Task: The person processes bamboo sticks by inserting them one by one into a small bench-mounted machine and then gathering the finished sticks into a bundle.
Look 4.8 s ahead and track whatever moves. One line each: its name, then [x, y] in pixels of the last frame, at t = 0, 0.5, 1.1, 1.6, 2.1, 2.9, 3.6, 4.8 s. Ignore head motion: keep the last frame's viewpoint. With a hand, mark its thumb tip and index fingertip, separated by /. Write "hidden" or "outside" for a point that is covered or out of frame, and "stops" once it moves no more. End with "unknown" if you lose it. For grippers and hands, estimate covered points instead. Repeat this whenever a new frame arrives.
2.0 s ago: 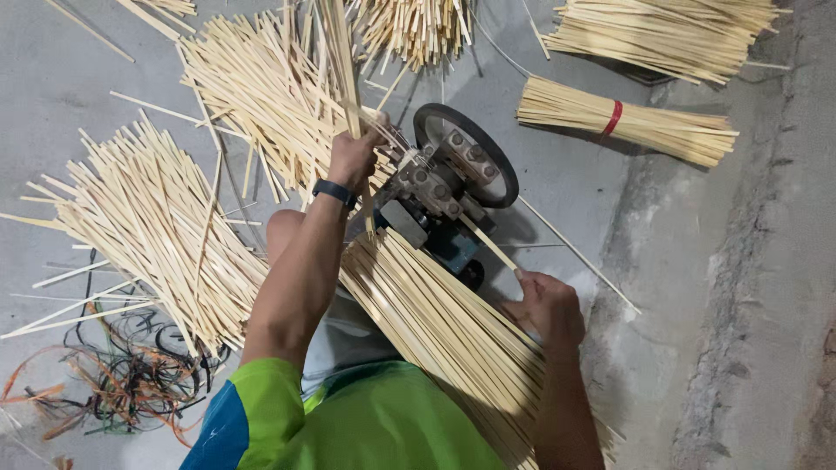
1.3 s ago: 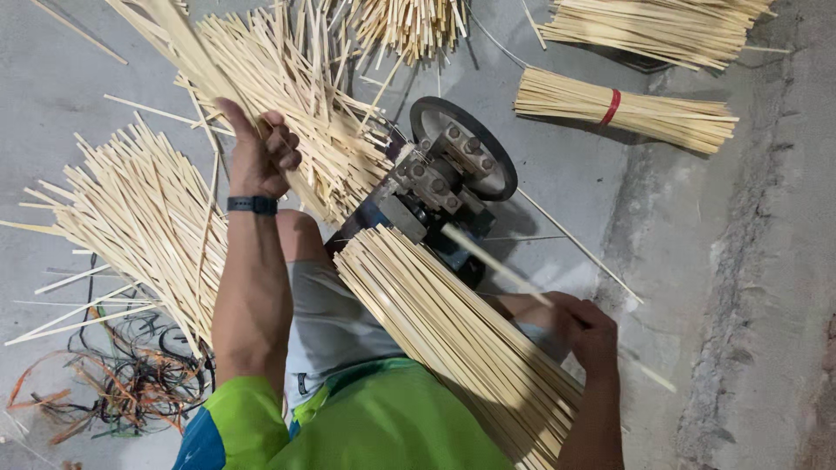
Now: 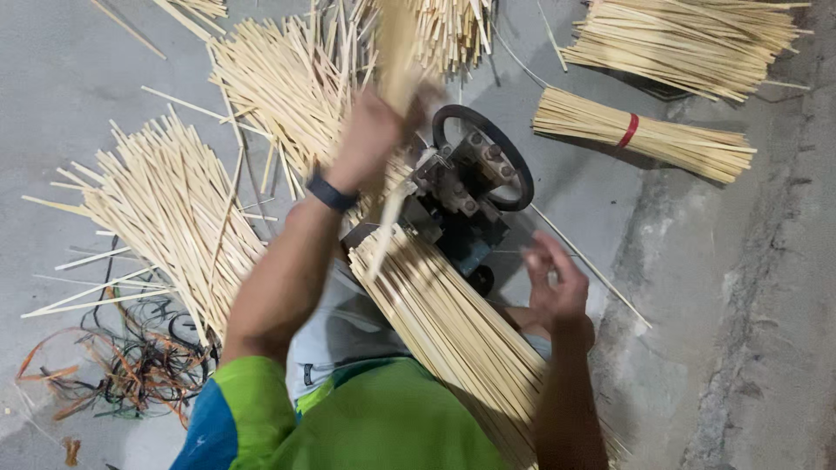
handful of bamboo sticks: [395, 85] [509, 117] [360, 91] [360, 84] [308, 81] [360, 85] [275, 75] [307, 73]
thin bamboo stick: [408, 157] [628, 224] [563, 285] [377, 86] hidden hidden hidden hidden
thin bamboo stick: hidden hidden hidden hidden [587, 332] [387, 94] hidden hidden
left hand: [411, 103]/[417, 95] [483, 201]/[495, 201] [402, 127]/[399, 134] [394, 94]/[396, 104] [332, 80]/[349, 97] [401, 100]/[400, 102] [294, 46]/[313, 50] [334, 59]/[345, 67]
right hand: [532, 257]/[534, 238] [632, 291]/[617, 311] [539, 275]/[538, 270] [496, 316]/[500, 313] [563, 313]/[563, 306] [526, 295]/[529, 290] [559, 316]/[565, 305] [542, 317]/[536, 316]

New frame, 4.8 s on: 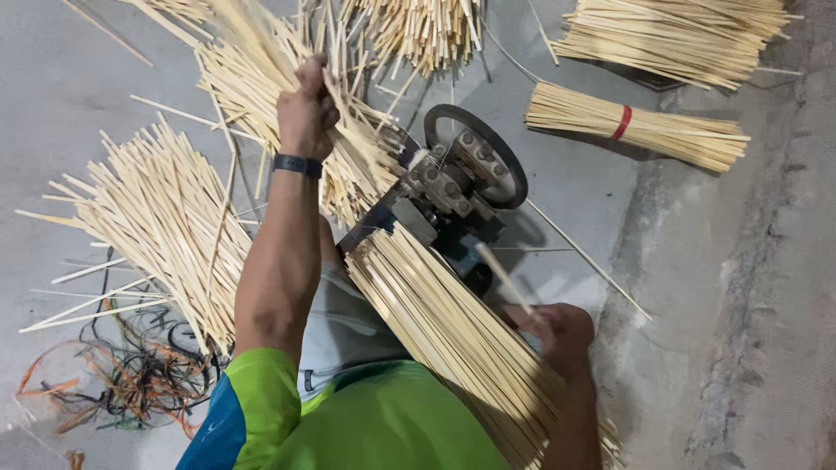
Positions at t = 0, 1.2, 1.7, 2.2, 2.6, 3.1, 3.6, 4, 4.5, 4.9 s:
handful of bamboo sticks: [290, 78] [341, 99] [286, 88] [285, 89] [351, 101] [286, 76] [270, 83] [356, 98] [292, 75] [333, 98]
thin bamboo stick: hidden [366, 86] [325, 79] hidden hidden hidden hidden hidden hidden hidden
thin bamboo stick: hidden hidden [572, 335] [571, 304] [423, 160] [324, 83] hidden hidden hidden hidden
thin bamboo stick: hidden hidden hidden hidden hidden [575, 350] [585, 321] [487, 231] hidden hidden
thin bamboo stick: hidden hidden hidden hidden hidden hidden hidden hidden [566, 327] [561, 290]
left hand: [317, 63]/[329, 71] [381, 108]/[383, 110] [312, 69]/[329, 72] [329, 103]/[325, 111] [392, 121]/[391, 123] [312, 58]/[329, 64] [304, 82]/[307, 96] [390, 118]/[392, 132] [322, 61]/[333, 77] [373, 112]/[368, 126]
right hand: [538, 315]/[532, 313] [499, 321]/[501, 314] [555, 325]/[561, 315] [539, 283]/[545, 276] [522, 305]/[525, 296] [532, 322]/[530, 315] [548, 293]/[553, 286] [525, 277]/[533, 271] [559, 322]/[559, 314] [540, 279]/[544, 275]

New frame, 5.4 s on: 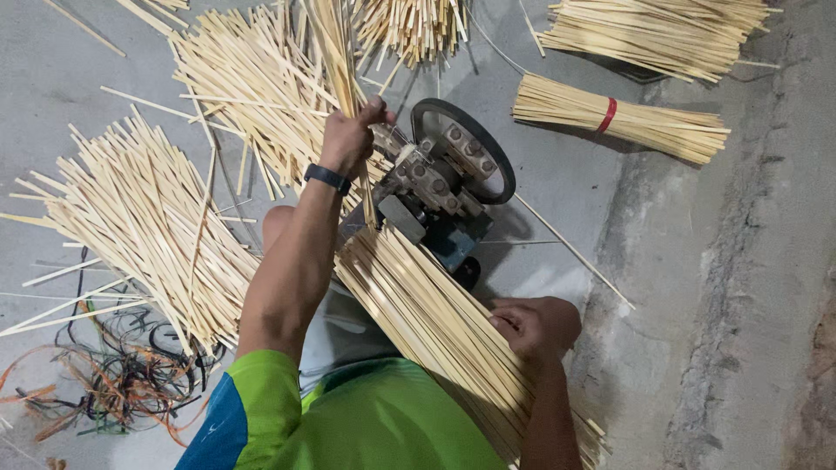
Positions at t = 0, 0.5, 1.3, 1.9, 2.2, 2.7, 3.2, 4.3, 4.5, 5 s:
handful of bamboo sticks: [342, 91] [268, 80] [329, 91] [329, 88] [562, 155] [309, 103] [339, 102] [301, 102] [304, 101] [329, 92]
thin bamboo stick: hidden [587, 345] [390, 137] [389, 162] [529, 234] [608, 346] [590, 320] hidden hidden hidden
thin bamboo stick: hidden hidden hidden hidden hidden hidden hidden [559, 324] [566, 314] [414, 162]
left hand: [376, 101]/[383, 115] [303, 72]/[316, 78] [365, 96]/[367, 110] [360, 95]/[381, 103] [515, 241]/[517, 238] [351, 118]/[367, 129] [379, 126]/[376, 131] [343, 122]/[345, 130] [350, 119]/[348, 130] [369, 106]/[373, 122]
right hand: [498, 318]/[494, 314] [569, 323]/[570, 326] [513, 295]/[519, 292] [506, 257]/[511, 233] [543, 218]/[537, 213] [591, 331]/[590, 326] [549, 286]/[550, 285] [555, 322]/[557, 311] [551, 306]/[554, 295] [520, 283]/[524, 282]

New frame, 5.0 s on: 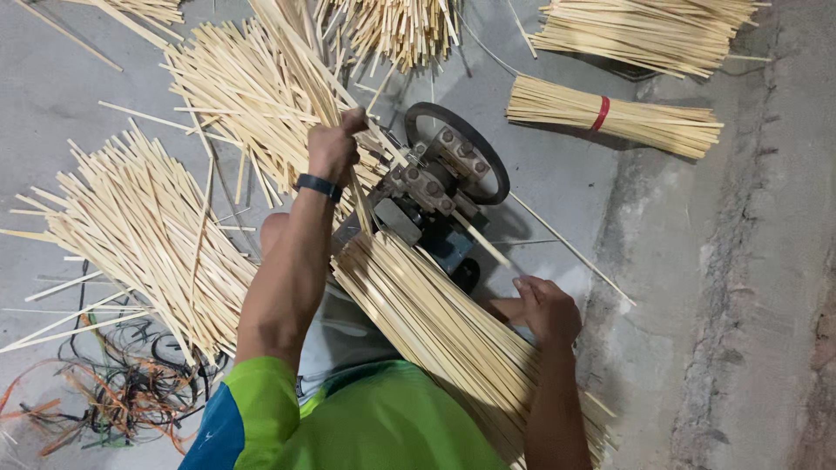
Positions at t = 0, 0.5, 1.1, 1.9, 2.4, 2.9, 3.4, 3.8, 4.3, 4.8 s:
large bundle of bamboo sticks: [457, 349] [457, 349] [457, 349] [457, 349] [457, 349] [457, 349] [432, 329] [439, 352] [470, 373] [474, 364]
handful of bamboo sticks: [320, 98] [205, 58] [434, 120] [342, 98] [222, 98] [77, 242] hidden hidden hidden hidden
thin bamboo stick: [408, 163] [320, 96] [555, 159] [456, 213] hidden hidden hidden hidden hidden hidden
left hand: [360, 110]/[365, 126] outside/[202, 17] [448, 177]/[455, 177] [379, 118]/[380, 131] [245, 80]/[268, 98] [121, 253]/[89, 270] [247, 299]/[218, 298] [340, 338]/[329, 328] [414, 355]/[430, 332] [412, 339]/[413, 340]
right hand: [517, 280]/[522, 279] [517, 270]/[521, 256] [568, 285]/[571, 274] [524, 275]/[529, 269] [487, 323]/[486, 318] [471, 317]/[471, 321] [424, 322]/[435, 290] [422, 329]/[412, 320] [496, 399]/[475, 372] [494, 312]/[496, 303]

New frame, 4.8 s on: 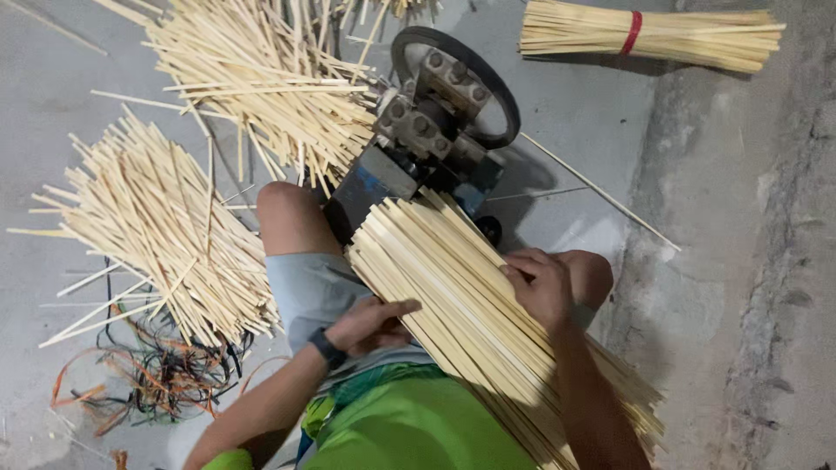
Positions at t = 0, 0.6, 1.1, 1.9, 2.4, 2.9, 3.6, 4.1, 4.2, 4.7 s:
thin bamboo stick: [536, 287] [584, 242] [365, 75] [277, 33] hidden hidden hidden hidden hidden hidden
thin bamboo stick: hidden hidden hidden [551, 257] [472, 167] [306, 27] [271, 35] hidden hidden hidden
thin bamboo stick: hidden hidden hidden hidden hidden hidden hidden [570, 250] [564, 236] [355, 73]
left hand: [413, 304]/[416, 305] [326, 72]/[324, 70] [344, 44]/[355, 40] [257, 25]/[286, 31] [336, 38]/[338, 32] [321, 33]/[334, 24] [254, 32]/[277, 26] [321, 33]/[316, 32] [328, 32]/[331, 35] [330, 35]/[345, 40]
right hand: [505, 267]/[507, 257] [530, 215]/[525, 198] [511, 226]/[513, 209] [532, 251]/[534, 238] [504, 203]/[513, 189] [498, 269]/[499, 264] [509, 265]/[502, 261] [527, 218]/[534, 212] [520, 209]/[528, 205] [510, 230]/[521, 224]

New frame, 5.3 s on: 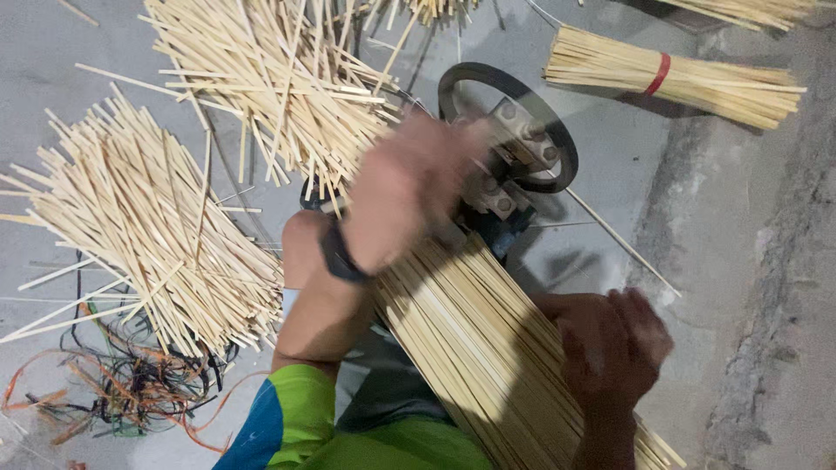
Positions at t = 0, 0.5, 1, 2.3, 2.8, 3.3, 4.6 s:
thin bamboo stick: [554, 242] [665, 344] [511, 209] [347, 47] [355, 54] [343, 55] hidden
thin bamboo stick: hidden hidden hidden [593, 338] [610, 309] [424, 121] hidden
left hand: [444, 173]/[457, 156] [416, 105]/[416, 95] [421, 99]/[421, 89] [368, 62]/[382, 74] [398, 79]/[397, 90] [403, 82]/[412, 90] [404, 80]/[412, 90]
right hand: [563, 317]/[587, 297] [614, 300]/[614, 295] [552, 248]/[559, 232] [557, 310]/[553, 299] [561, 264]/[566, 255] [553, 313]/[561, 300] [562, 278]/[569, 266]

